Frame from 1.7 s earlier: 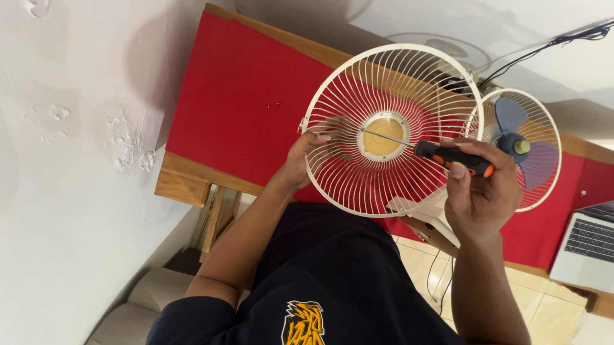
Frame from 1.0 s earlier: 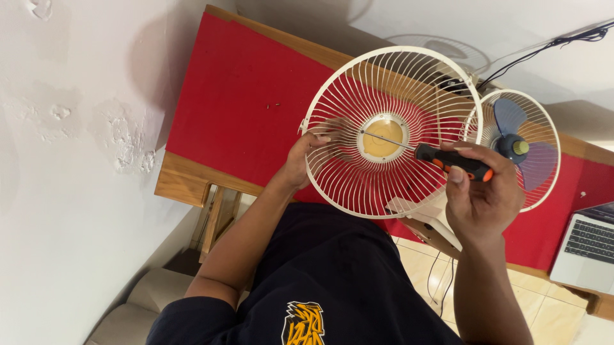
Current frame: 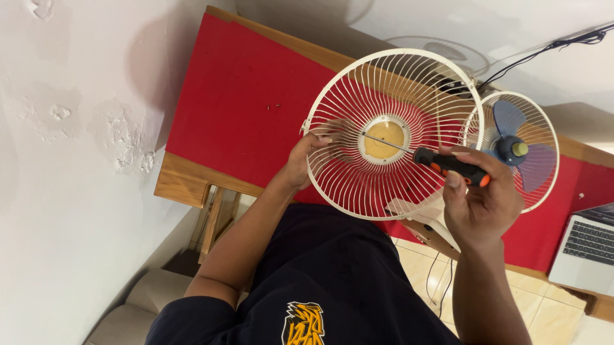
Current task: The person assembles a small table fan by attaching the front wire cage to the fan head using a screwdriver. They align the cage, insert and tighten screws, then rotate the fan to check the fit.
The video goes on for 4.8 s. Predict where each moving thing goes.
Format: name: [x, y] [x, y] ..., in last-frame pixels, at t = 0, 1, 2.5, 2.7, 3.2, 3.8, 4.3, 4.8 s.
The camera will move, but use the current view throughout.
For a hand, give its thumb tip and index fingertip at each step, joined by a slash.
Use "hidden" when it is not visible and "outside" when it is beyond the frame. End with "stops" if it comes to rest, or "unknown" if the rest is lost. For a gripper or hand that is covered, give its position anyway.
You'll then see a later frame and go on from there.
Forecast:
white wire fan cage with yellow hub: [390, 136] [393, 143] [396, 147] [397, 146] [392, 142] stops
black and orange screwdriver: [432, 161] [413, 164] [408, 167] [408, 164] [403, 160] [406, 160] [404, 163] [404, 165]
left hand: [326, 138]/[349, 125] [332, 145]/[350, 129] stops
right hand: [448, 169]/[462, 159] [402, 190]/[421, 161] [410, 183]/[425, 170] [411, 195]/[430, 175] [418, 169]/[423, 171] [407, 174]/[426, 170] [410, 175]/[427, 174] [403, 186]/[432, 179]

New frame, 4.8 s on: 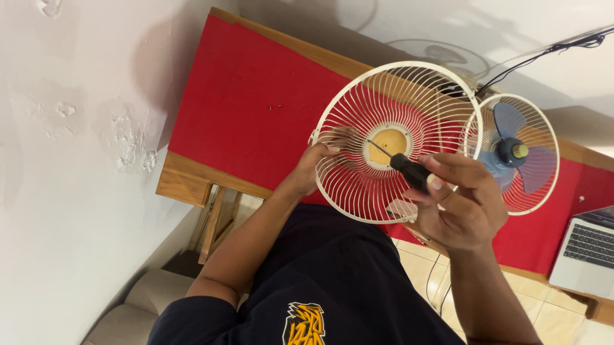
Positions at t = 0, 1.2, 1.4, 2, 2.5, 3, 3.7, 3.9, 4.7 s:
white wire fan cage with yellow hub: [393, 145] [397, 142] [398, 143] [388, 134] [301, 99] [180, 104] [254, 104] [291, 98] [407, 114]
black and orange screwdriver: [405, 167] [402, 187] [404, 187] [454, 193] [521, 150] [311, 131] hidden hidden [435, 150]
small dark screw: [369, 141] [371, 139] [373, 140] [363, 133] [270, 129] [167, 124] [236, 120] [270, 110] [382, 116]
small dark screw: [280, 105] [280, 105] [280, 105] [280, 105] hidden hidden hidden hidden [413, 140]
left hand: [333, 149]/[352, 132] [330, 151]/[350, 132] [332, 153]/[352, 133] [324, 147]/[344, 126] [239, 141]/[253, 124] [144, 168]/[151, 131] [210, 157]/[218, 127] [236, 143]/[252, 112] [344, 137]/[365, 118]
right hand: [404, 188]/[432, 181] [385, 219]/[428, 213] [398, 229]/[426, 211] [474, 236]/[527, 222] [554, 141]/[539, 137] [300, 138]/[306, 129] [285, 83]/[290, 77] [363, 56]/[371, 56] [411, 146]/[430, 141]

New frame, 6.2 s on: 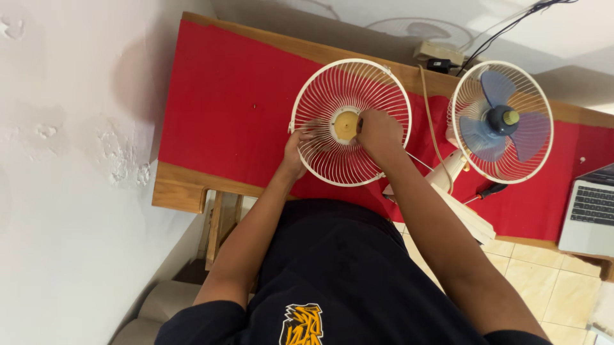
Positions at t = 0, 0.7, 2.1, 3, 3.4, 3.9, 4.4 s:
black and orange screwdriver: [360, 125] [361, 122] hidden [380, 129] [376, 132] stops
left hand: [307, 133]/[321, 121] [309, 130]/[320, 121] [341, 150]/[341, 130] [343, 154]/[339, 135] [344, 153]/[343, 139] stops
right hand: [350, 146]/[362, 133] [352, 148]/[365, 130] [353, 148]/[367, 129] [388, 137]/[390, 119] [383, 138]/[387, 123] [382, 139]/[385, 124] [378, 142]/[380, 126]

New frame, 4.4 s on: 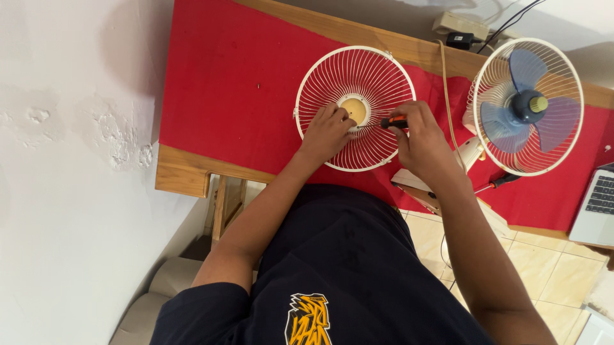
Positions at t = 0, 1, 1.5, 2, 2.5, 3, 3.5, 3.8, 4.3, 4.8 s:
black and orange screwdriver: [390, 123] [367, 127] [369, 123] [370, 123] [372, 124] stops
right hand: [393, 130]/[397, 113] [379, 133]/[368, 119] [382, 125]/[370, 112] [378, 128]/[371, 109] [391, 133]/[372, 112] [391, 133]/[374, 121] [384, 132]/[374, 113] [387, 131]/[378, 116] [388, 135]/[379, 121] [382, 135]/[381, 116]

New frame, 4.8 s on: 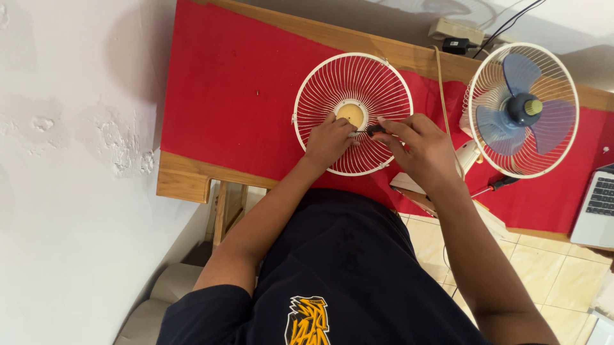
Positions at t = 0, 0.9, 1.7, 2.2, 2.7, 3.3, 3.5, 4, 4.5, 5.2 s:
black and orange screwdriver: [373, 130] [377, 131] [383, 134] [389, 138] [448, 129] [462, 145] [462, 145] [459, 150] [444, 110] [388, 90]
small dark screw: [257, 93] [257, 93] [257, 93] [259, 92] [341, 106] [364, 120] [366, 121] [369, 121] [386, 111] [370, 104]
left hand: [358, 145]/[354, 130] [352, 133]/[348, 123] [291, 128]/[287, 101] [262, 89]/[258, 88] [329, 108]/[335, 102] [352, 121]/[356, 114] [352, 119]/[355, 114] [352, 120]/[356, 114] [375, 111]/[378, 105] [364, 105]/[364, 100]
right hand: [381, 137]/[379, 118] [376, 136]/[398, 132] [384, 127]/[407, 137] [390, 141]/[417, 137] [488, 137]/[490, 125] [517, 156]/[518, 140] [520, 156]/[521, 139] [505, 169]/[524, 148] [469, 118]/[486, 97] [392, 93]/[398, 72]

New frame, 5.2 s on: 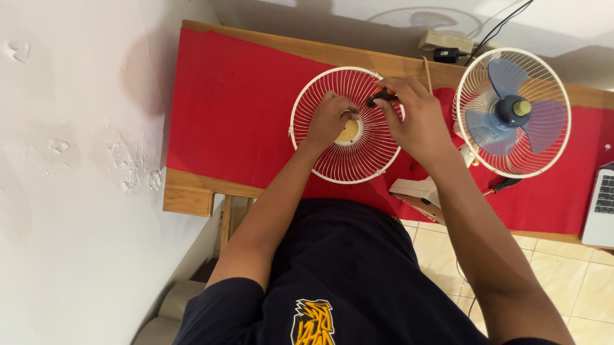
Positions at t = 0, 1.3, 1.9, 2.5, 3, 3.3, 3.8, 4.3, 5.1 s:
left hand: [358, 116]/[358, 111] [351, 116]/[353, 85] [350, 127]/[354, 103] [339, 136]/[335, 127] [339, 135]/[334, 128] [339, 136]/[334, 128] [339, 139]/[335, 130] stops
right hand: [379, 103]/[382, 83] [378, 106]/[377, 87] [368, 111]/[372, 91] [382, 104]/[375, 85] [369, 103]/[375, 98] [373, 103]/[367, 87] [370, 106]/[366, 94] [378, 108]/[367, 93] [368, 111]/[368, 86]

